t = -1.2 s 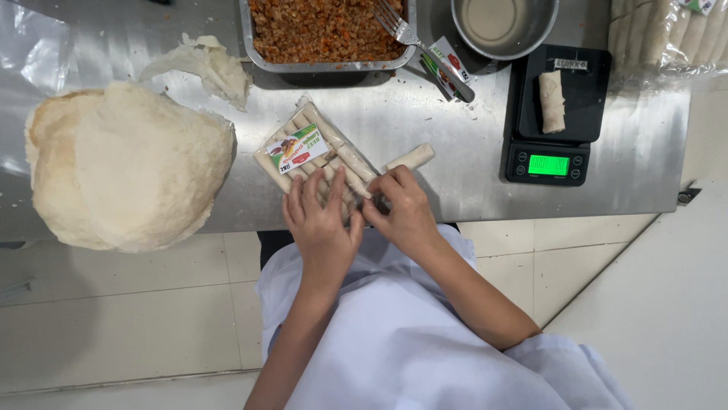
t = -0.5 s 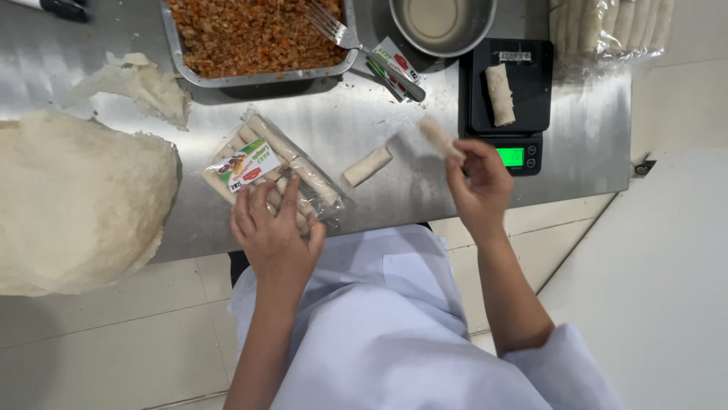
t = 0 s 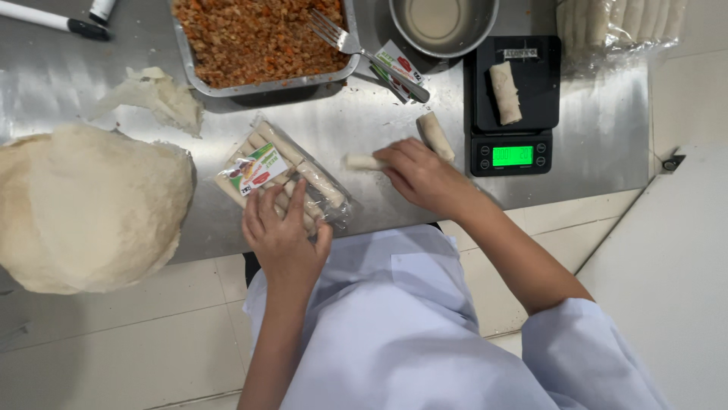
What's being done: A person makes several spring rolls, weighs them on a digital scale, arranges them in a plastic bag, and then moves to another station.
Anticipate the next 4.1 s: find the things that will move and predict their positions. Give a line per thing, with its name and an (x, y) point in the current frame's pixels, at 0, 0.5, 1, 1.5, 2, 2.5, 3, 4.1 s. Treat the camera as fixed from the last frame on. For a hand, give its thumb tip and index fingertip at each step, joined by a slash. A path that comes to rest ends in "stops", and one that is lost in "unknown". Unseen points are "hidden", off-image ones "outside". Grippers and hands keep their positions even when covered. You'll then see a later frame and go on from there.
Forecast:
clear labeled bag of spring rolls: (281, 178) (282, 178) (278, 178) (273, 179) (281, 176) (278, 176) (272, 174) (296, 178)
spring roll: (369, 163) (347, 222) (319, 210) hidden hidden hidden hidden hidden
left hand: (318, 225)/(303, 183) (317, 222)/(302, 183) (317, 222)/(296, 186) (318, 222)/(305, 204) (329, 211)/(316, 206) (318, 226)/(312, 221) (320, 227)/(319, 222) (329, 231)/(328, 227)
right hand: (384, 168)/(376, 162) (356, 232)/(351, 216) (334, 216)/(334, 212) (332, 203)/(335, 203) (354, 207)/(355, 216) (331, 238)/(344, 238) (316, 226)/(281, 190) (325, 247)/(315, 197)

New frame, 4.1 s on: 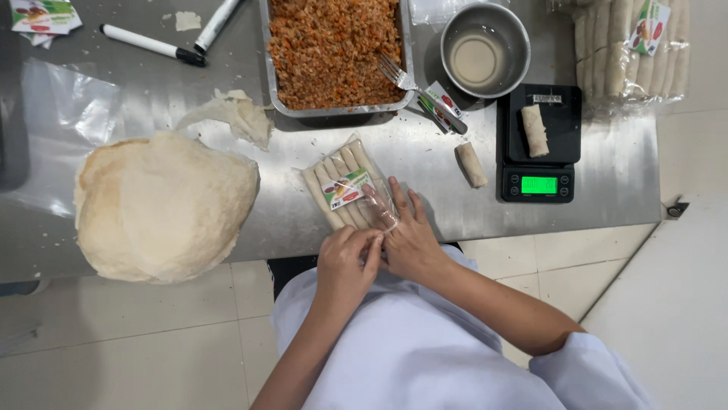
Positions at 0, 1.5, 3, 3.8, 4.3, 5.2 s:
clear labeled bag of spring rolls: (350, 191) (360, 198) (665, 45) (664, 37) stops
spring roll: (471, 165) (471, 165) (471, 165) (468, 159) (542, 141) (537, 141)
left hand: (380, 238)/(379, 235) (356, 259)/(360, 257) (615, 124)/(622, 118) (509, 147)/(466, 155) (562, 153)/(544, 137) (662, 43)/(630, 48)
right hand: (366, 257)/(363, 210) (396, 234)/(405, 222) (706, 103)/(702, 91) outside outside outside

